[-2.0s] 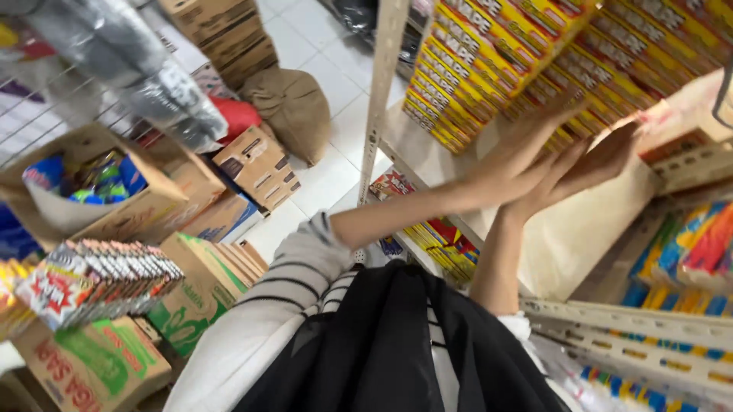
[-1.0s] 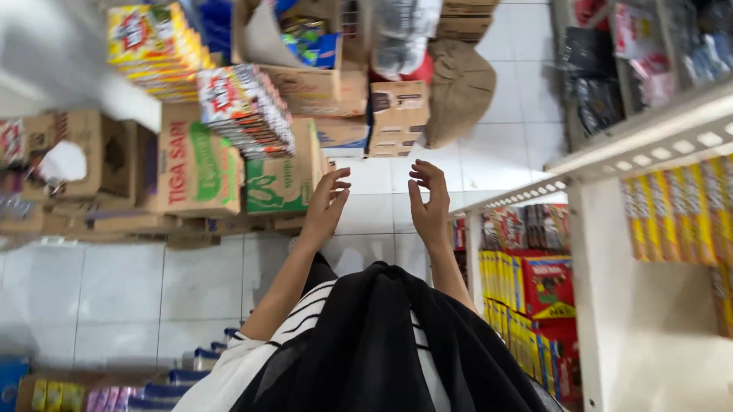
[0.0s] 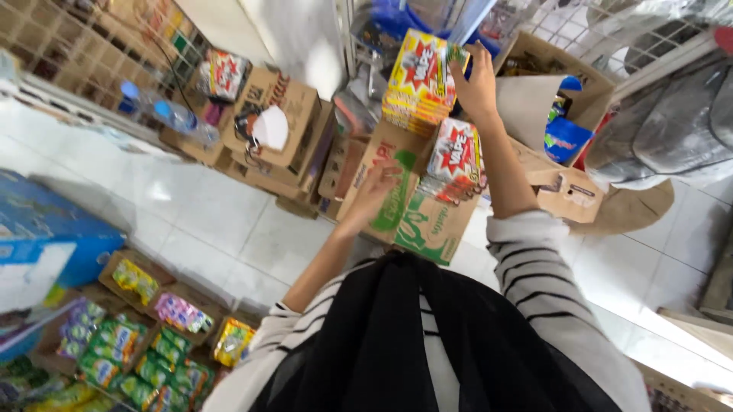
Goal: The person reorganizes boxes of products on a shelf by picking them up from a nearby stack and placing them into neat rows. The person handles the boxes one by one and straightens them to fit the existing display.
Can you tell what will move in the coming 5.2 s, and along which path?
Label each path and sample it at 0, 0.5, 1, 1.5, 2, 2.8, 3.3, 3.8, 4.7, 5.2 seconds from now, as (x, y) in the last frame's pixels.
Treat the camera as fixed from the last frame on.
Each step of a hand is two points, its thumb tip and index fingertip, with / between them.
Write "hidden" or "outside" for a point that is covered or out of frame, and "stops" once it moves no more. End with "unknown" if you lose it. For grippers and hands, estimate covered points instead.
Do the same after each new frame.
yellow VAPE box: (421, 65) (397, 90) (520, 166) (621, 358) outside outside hidden hidden hidden hidden
left hand: (393, 180)/(396, 162) (376, 118)/(373, 112) (468, 177)/(472, 159) (571, 332)/(573, 316) outside outside unknown
right hand: (453, 63)/(469, 45) (417, 117)/(434, 102) (478, 188)/(498, 162) (622, 389)/(633, 376) outside outside outside outside (612, 401)/(623, 390) (496, 283)/(500, 270)

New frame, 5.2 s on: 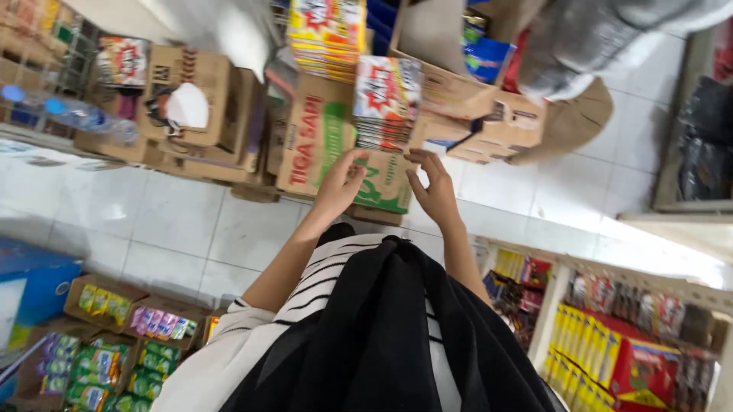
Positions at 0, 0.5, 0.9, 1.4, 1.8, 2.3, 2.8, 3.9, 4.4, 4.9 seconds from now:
yellow VAPE box: (326, 15) (313, 2) (305, 4) (397, 79) (464, 176) (629, 306) outside hidden hidden hidden
left hand: (364, 171)/(366, 153) (324, 113)/(325, 100) (313, 64)/(311, 56) (362, 129)/(366, 107) (410, 182)/(417, 162) (526, 259)/(538, 237) (692, 364)/(722, 344) outside unknown
right hand: (409, 172)/(409, 158) (347, 2)/outside (338, 48)/(360, 23) (376, 85)/(406, 50) (480, 173)/(519, 156) (594, 298)/(642, 292) outside unknown

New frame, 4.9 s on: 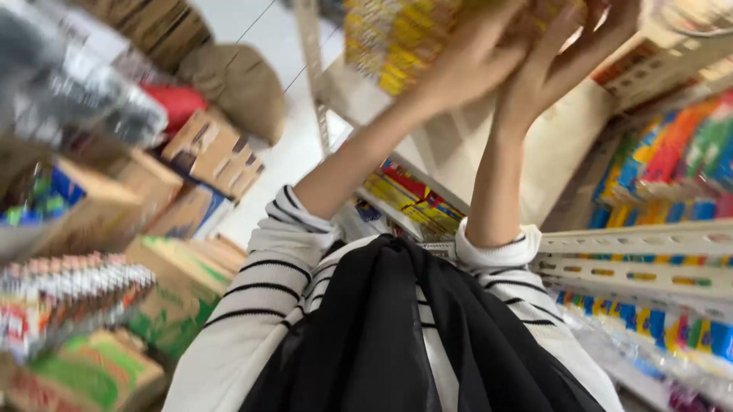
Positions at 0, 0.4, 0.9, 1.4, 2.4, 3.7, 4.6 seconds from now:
yellow VAPE box: outside outside outside outside outside outside (111, 280)
left hand: (503, 58)/(513, 12) (282, 211)/(278, 189) (101, 367)/(89, 356) (47, 392)/(39, 383) outside outside (120, 275)/(125, 249)
right hand: (566, 25)/(612, 3) (281, 196)/(274, 179) (147, 326)/(134, 322) (19, 357)/(0, 353) outside outside (209, 264)/(203, 245)

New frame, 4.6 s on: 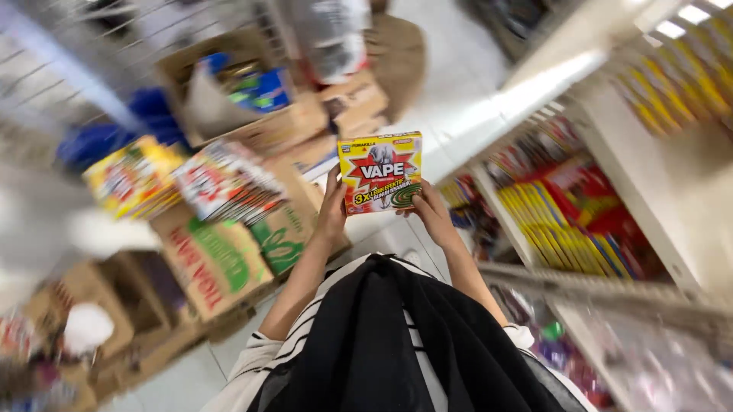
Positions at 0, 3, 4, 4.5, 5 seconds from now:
left hand: (346, 183)/(347, 163) outside (251, 326)/(236, 316) (238, 315)/(231, 305) (204, 250)/(205, 239)
right hand: (418, 197)/(410, 180) outside (307, 257)/(292, 253) (245, 277)/(232, 273) (200, 217)/(187, 210)

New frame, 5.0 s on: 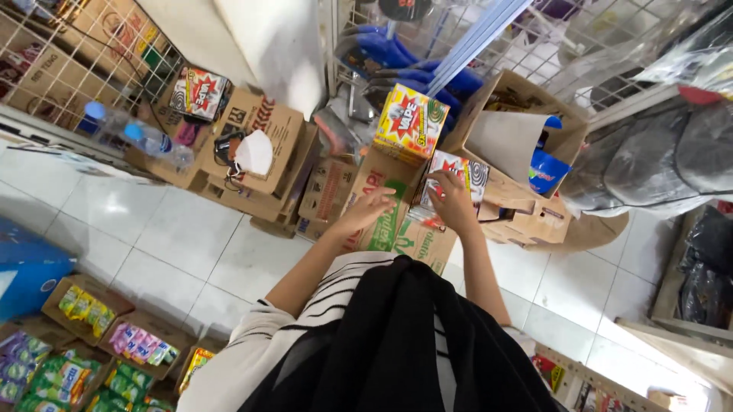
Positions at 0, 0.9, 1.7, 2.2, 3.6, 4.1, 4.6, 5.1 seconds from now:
yellow VAPE box: (412, 120) (369, 134) (443, 285) outside hidden hidden hidden hidden
left hand: (390, 202)/(394, 192) (363, 163)/(357, 153) (400, 285)/(405, 253) outside/(586, 395) unknown
right hand: (428, 188)/(427, 173) (382, 159)/(400, 136) (449, 287)/(489, 261) outside unknown

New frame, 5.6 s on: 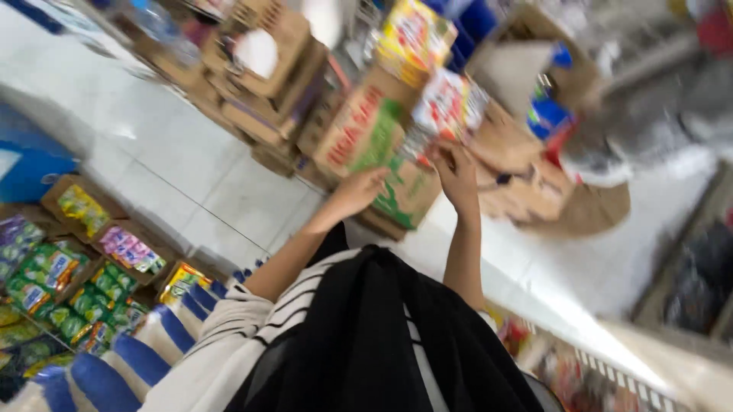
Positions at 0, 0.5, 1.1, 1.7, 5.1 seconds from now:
yellow VAPE box: (417, 37) (442, 91) (411, 62) (407, 58) hidden
left hand: (381, 185)/(389, 169) (370, 150)/(376, 145) (390, 97)/(384, 87) (381, 76)/(381, 46) outside
right hand: (437, 155)/(439, 145) (433, 74)/(457, 60) (399, 54)/(441, 49) (398, 70)/(430, 49) outside

